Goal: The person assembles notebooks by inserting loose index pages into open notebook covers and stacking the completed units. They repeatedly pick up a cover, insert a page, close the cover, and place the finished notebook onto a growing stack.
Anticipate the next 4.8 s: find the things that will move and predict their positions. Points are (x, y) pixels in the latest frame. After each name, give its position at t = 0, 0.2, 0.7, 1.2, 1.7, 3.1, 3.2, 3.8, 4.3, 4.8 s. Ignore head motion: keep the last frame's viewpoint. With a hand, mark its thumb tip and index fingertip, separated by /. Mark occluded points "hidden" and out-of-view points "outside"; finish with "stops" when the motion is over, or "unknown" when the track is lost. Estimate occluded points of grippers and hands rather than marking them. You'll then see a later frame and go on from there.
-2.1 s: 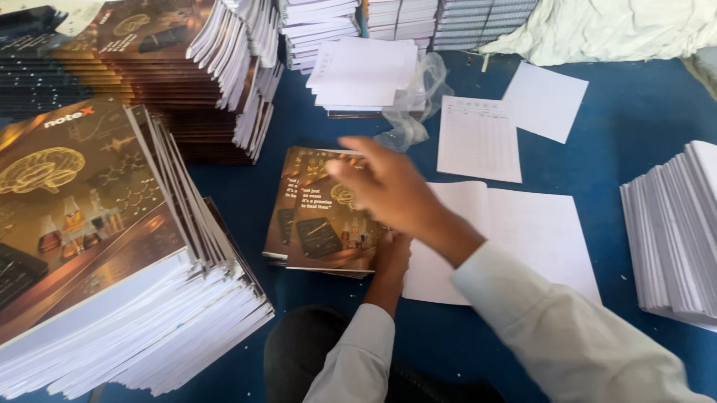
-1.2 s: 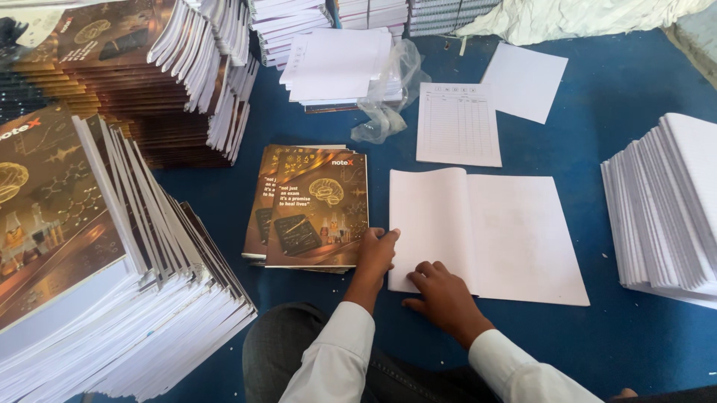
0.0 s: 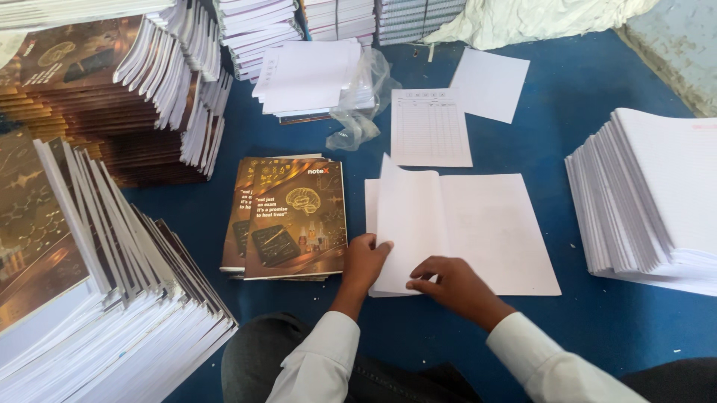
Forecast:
white folded index sheet: (454, 232) (479, 225) (507, 215) (525, 222) (558, 214) (547, 222) (553, 218) (523, 195) (504, 194) (496, 197)
bundle of white ruled pages: (676, 179) (676, 179) outside outside outside (608, 213) (611, 194) (591, 111) (565, 116) (554, 121)
left hand: (393, 239)/(386, 251) (416, 235)/(410, 242) (441, 224)/(435, 228) (454, 231)/(448, 236) (482, 220)/(475, 230) (504, 225)/(495, 219) (495, 222)/(479, 217) (465, 183)/(478, 188) (448, 180)/(460, 185) (439, 183)/(453, 188)
right hand: (412, 283)/(415, 280) (495, 237)/(497, 226) (701, 180)/outside outside outside (617, 227)/(609, 221) (608, 221)/(599, 215) (564, 202)/(549, 190) (542, 203)/(530, 190) (532, 209)/(521, 197)

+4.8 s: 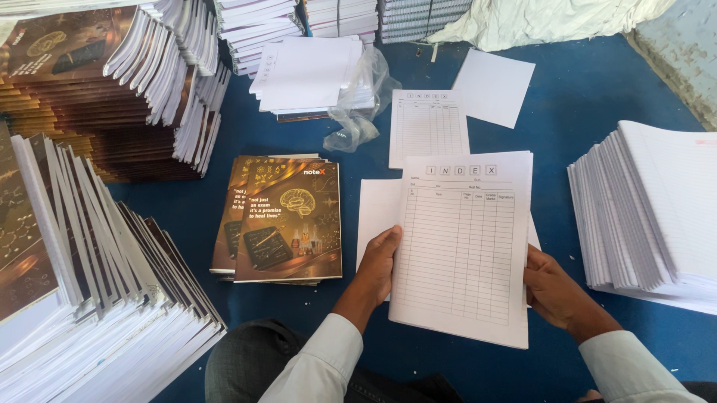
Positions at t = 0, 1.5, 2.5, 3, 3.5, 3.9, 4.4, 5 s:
brown noteX notebook cover: (290, 219) (290, 219) (372, 258) (398, 302) (399, 309) (447, 297) (437, 266) (420, 266)
white folded index sheet: (463, 246) (462, 244) (627, 291) (590, 311) (611, 293) (550, 289) (521, 257) (494, 254)
left hand: (398, 227)/(416, 232) (413, 236)/(421, 236) (432, 302)/(424, 302) (463, 332)/(441, 346) (454, 329)/(442, 345) (499, 334)/(482, 341) (423, 266)/(406, 251) (413, 271)/(386, 263)
right hand: (502, 264)/(492, 245) (516, 262)/(497, 258) (712, 336)/(673, 299) (666, 363)/(636, 320) (665, 338)/(649, 306) (594, 326)/(586, 300) (530, 285)/(524, 267) (500, 286)/(494, 266)

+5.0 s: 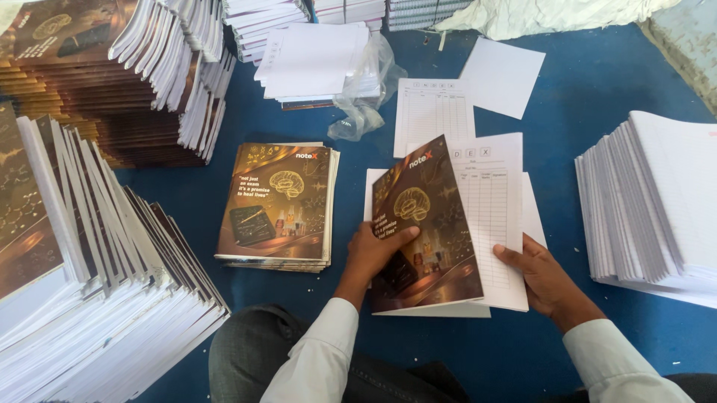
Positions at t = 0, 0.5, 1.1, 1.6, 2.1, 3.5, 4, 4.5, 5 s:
brown noteX notebook cover: (423, 229) (440, 217) (443, 217) (446, 214) (449, 213) (253, 62) outside outside outside
white folded index sheet: (493, 222) (498, 179) hidden hidden hidden hidden hidden hidden hidden
left hand: (416, 232)/(392, 229) (376, 205)/(386, 198) (383, 202)/(392, 193) (391, 203)/(401, 200) (398, 204)/(406, 203) (332, 164)/(370, 152) (339, 178)/(370, 177) (345, 182)/(365, 184) (356, 192)/(367, 195)
right hand: (497, 250)/(492, 234) (490, 247)/(480, 228) (489, 251)/(479, 238) (487, 253)/(478, 248) (485, 255)/(475, 238) (391, 147)/(374, 130) (60, 211)/(61, 197) (45, 253)/(55, 246) (50, 241)/(142, 211)

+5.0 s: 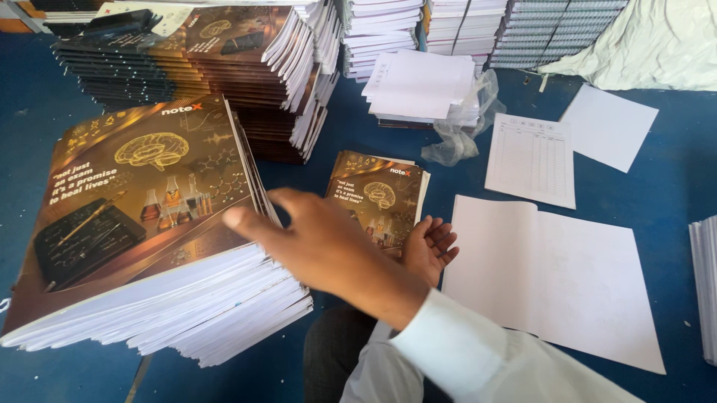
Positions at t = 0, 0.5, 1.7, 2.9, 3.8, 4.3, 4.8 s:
brown noteX notebook cover: (137, 204) (165, 170) stops
left hand: (428, 219)/(437, 224) (443, 232)/(444, 237) (457, 253)/(442, 254) (468, 258)/(459, 266) (463, 253)/(456, 262) (461, 248)/(454, 261) (453, 250)/(445, 242)
right hand: (229, 215)/(275, 203) (454, 210)/(455, 190) (476, 308)/(477, 306) (709, 276)/outside outside outside outside

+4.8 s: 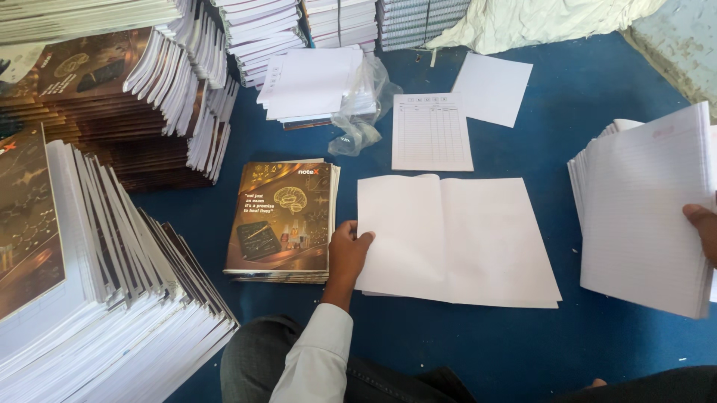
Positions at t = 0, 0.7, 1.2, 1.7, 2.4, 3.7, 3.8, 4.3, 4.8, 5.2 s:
white folded index sheet: (448, 238) (418, 232) (452, 249) (464, 245) (455, 239) (452, 242) (452, 242) (459, 235) (451, 229) (435, 228)
bundle of white ruled pages: (648, 213) (499, 228) (497, 234) (509, 175) (499, 158) (497, 164) (496, 164) hidden hidden hidden
left hand: (372, 234)/(366, 228) (393, 228)/(397, 220) (424, 255)/(428, 245) (411, 252)/(402, 235) (395, 221)/(411, 223) (411, 231)/(418, 232) (411, 230)/(418, 231) (409, 221)/(420, 219) (400, 218)/(412, 214) (392, 217)/(400, 215)
right hand: (660, 197)/(666, 201) (539, 221)/(540, 215) (513, 239)/(519, 234) (506, 250)/(501, 226) (501, 248)/(491, 222) (499, 251)/(486, 230) (498, 251)/(487, 228) (526, 211)/(487, 212) (527, 218)/(482, 235) (470, 257)/(472, 240)

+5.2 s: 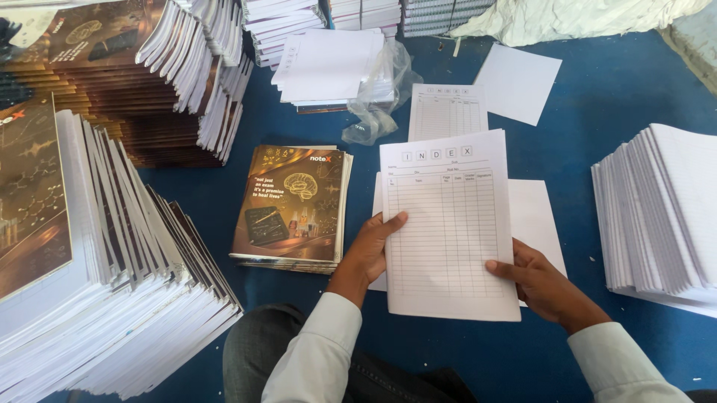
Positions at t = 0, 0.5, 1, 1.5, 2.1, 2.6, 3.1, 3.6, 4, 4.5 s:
brown noteX notebook cover: (290, 203) (290, 203) (290, 203) (290, 203) (293, 206) (323, 213) (393, 226) (405, 211) (429, 209) (434, 214)
white folded index sheet: (448, 227) (458, 227) (463, 234) (443, 224) (451, 229) (438, 233) (465, 228) (481, 216) (502, 166) hidden
left hand: (406, 213)/(414, 211) (416, 218)/(424, 213) (416, 221)/(425, 216) (401, 209)/(407, 211) (344, 242)/(320, 221) (362, 218)/(354, 221) (441, 250)/(431, 248) (361, 205)/(347, 202) (365, 202)/(372, 198) (370, 203)/(381, 198)
right hand: (482, 259)/(483, 242) (511, 230)/(497, 236) (520, 228)/(492, 229) (481, 264)/(479, 242) (490, 265)/(485, 243) (469, 266)/(469, 243) (458, 265)/(456, 245) (471, 255)/(466, 234) (479, 257)/(470, 235) (478, 264)/(468, 244)

